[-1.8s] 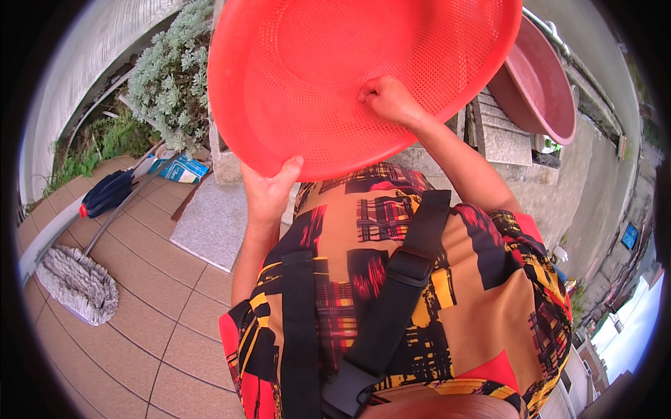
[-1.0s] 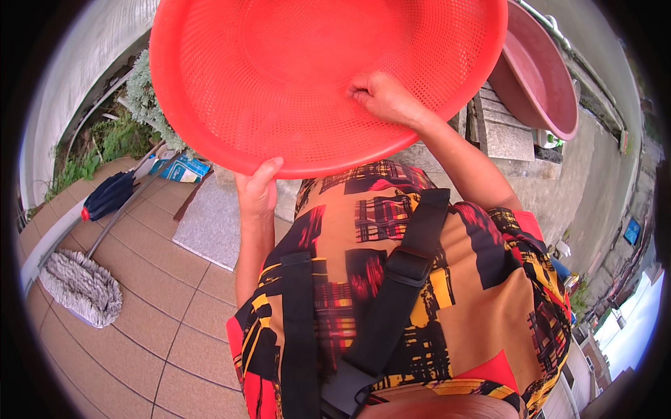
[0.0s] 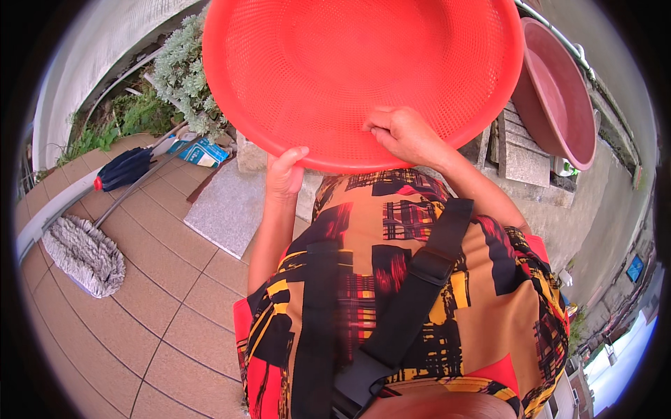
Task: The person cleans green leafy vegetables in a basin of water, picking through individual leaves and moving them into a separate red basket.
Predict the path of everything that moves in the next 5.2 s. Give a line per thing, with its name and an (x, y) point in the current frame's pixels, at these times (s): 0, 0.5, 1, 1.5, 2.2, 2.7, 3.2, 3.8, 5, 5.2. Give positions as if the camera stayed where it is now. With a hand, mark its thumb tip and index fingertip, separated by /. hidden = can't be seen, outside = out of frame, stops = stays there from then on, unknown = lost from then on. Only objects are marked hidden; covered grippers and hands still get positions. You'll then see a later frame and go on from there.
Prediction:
red perforated plastic colander basket: (362, 50) (345, 63) (340, 56) (347, 51) (303, 67) (292, 81) (297, 81) (300, 78) (311, 80) (311, 79)
left hand: (302, 150)/(290, 118) (302, 148)/(292, 121) (300, 151)/(288, 125) (298, 156)/(288, 125) (352, 114)/(353, 124) (361, 106)/(357, 117) (364, 108)/(362, 115) (352, 103)/(356, 118) (352, 98)/(357, 118) (354, 97)/(357, 117)
right hand: (378, 131)/(371, 128) (452, 88)/(447, 81) (468, 86)/(466, 80) (462, 96)/(464, 78) (407, 131)/(407, 114) (400, 134)/(402, 117) (401, 135)/(400, 103) (397, 125)/(397, 109) (403, 125)/(400, 109) (403, 123)/(399, 107)

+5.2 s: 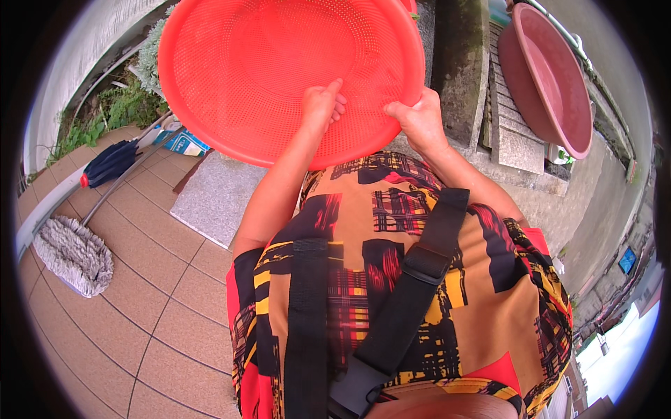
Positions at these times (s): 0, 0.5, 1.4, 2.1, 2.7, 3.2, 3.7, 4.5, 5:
red perforated plastic colander basket: (291, 61) (292, 60) (294, 59) (330, 51) (330, 59) (296, 61) (273, 77) (274, 79) (284, 66)
left hand: (339, 79)/(342, 100) (339, 80)/(341, 100) (333, 83)/(337, 95) (280, 116)/(287, 117) (254, 124)/(264, 133) (338, 111)/(335, 109) (355, 101)/(353, 98) (352, 109)/(349, 108) (274, 155)/(280, 163)
right hand: (389, 104)/(385, 88) (385, 105)/(383, 86) (383, 105)/(381, 87) (403, 108)/(402, 96) (403, 116)/(403, 104) (393, 117)/(394, 99) (391, 123)/(391, 100) (390, 119)/(388, 101) (390, 108)/(387, 89)

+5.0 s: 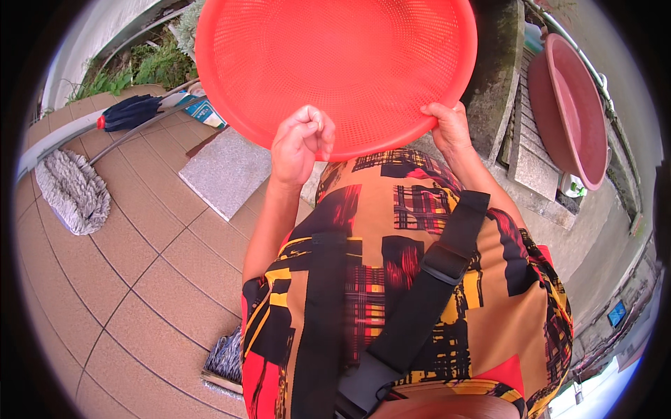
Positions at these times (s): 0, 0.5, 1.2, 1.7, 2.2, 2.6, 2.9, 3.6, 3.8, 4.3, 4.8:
red perforated plastic colander basket: (334, 46) (372, 38) (362, 33) (361, 30) (362, 30) (359, 30) (363, 29) (367, 31) (371, 32) (400, 45) (347, 33)
left hand: (313, 118)/(317, 128) (241, 179)/(233, 173) (325, 97)/(329, 91) (343, 99)/(356, 91) (342, 100)/(358, 94) (368, 97)/(389, 86) (372, 96)/(393, 87) (379, 95)/(392, 90) (374, 100)/(384, 90) (294, 94)/(275, 79) (298, 114)/(294, 95)
right hand: (426, 106)/(426, 88) (446, 104)/(447, 89) (448, 109)/(452, 93) (444, 110)/(448, 93) (443, 109)/(446, 94) (441, 109)/(444, 91) (441, 109)/(444, 92) (441, 109)/(445, 92) (443, 109)/(447, 93) (448, 117)/(449, 107) (428, 101)/(420, 89)

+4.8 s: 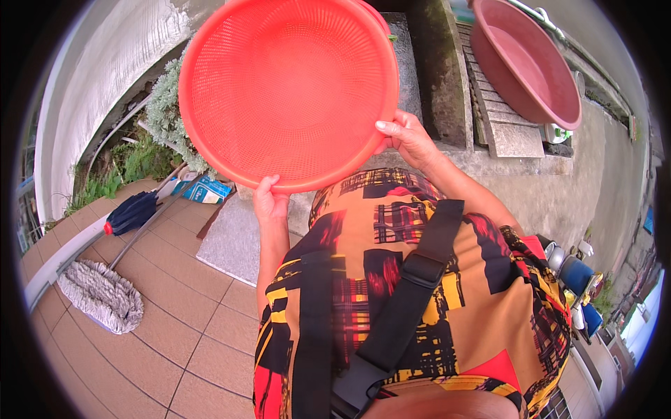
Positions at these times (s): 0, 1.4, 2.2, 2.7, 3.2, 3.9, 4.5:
red perforated plastic colander basket: (288, 89) (250, 158) (243, 154) (247, 152) (240, 157) (240, 156) hidden
left hand: (276, 176)/(267, 159) (251, 228)/(225, 232) (287, 168)/(241, 137) stops
right hand: (381, 124)/(372, 113) (431, 139)/(441, 144) stops

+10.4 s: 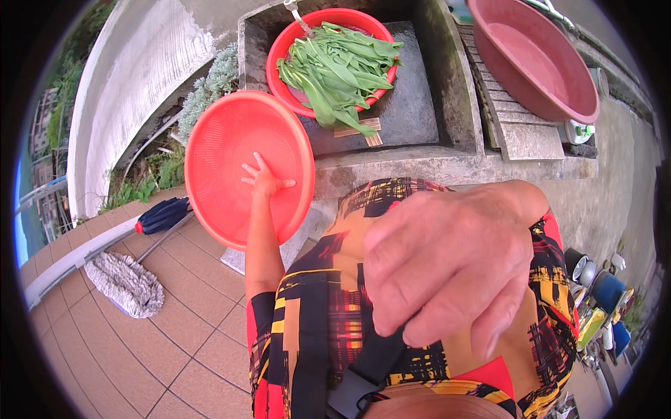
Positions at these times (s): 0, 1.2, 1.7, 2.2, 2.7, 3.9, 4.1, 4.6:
right hand: (463, 344)/(421, 325) outside/(459, 391) outside/(424, 414) outside/(450, 395) outside/(471, 408) outside/(387, 417) (410, 417)/(401, 410) outside/(393, 410)

